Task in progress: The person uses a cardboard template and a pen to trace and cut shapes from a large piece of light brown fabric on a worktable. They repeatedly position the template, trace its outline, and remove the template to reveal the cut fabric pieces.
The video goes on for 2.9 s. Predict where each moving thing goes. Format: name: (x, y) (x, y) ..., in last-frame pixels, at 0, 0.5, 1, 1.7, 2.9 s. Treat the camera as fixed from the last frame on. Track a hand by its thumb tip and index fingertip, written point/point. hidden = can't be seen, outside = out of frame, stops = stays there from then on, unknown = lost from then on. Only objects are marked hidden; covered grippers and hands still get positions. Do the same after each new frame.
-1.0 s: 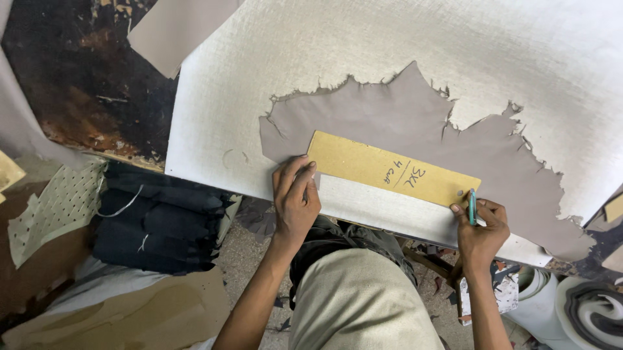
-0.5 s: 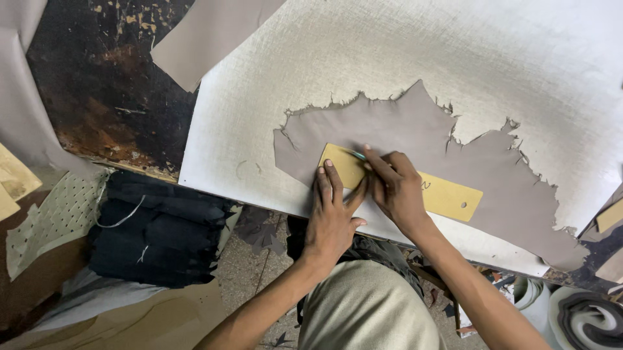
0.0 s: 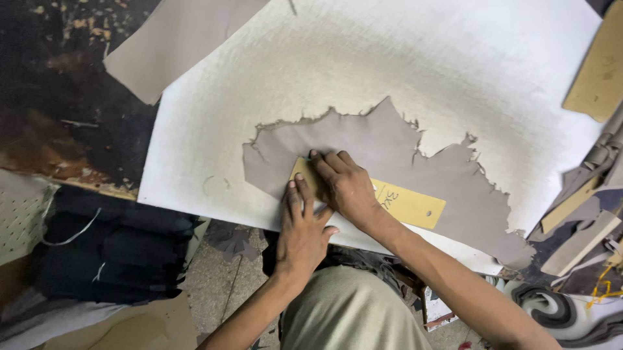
teal pen-like cutting tool: (382, 183) (426, 194) (465, 204) (441, 253) hidden
left hand: (338, 229)/(325, 198) (352, 225)/(356, 188) (429, 226)/(462, 199) (430, 223)/(455, 201) (357, 168)/(349, 146)
right hand: (325, 186)/(317, 152) (463, 219)/(460, 195) (468, 215)/(468, 201) (443, 265)/(440, 257) (301, 191)/(307, 175)

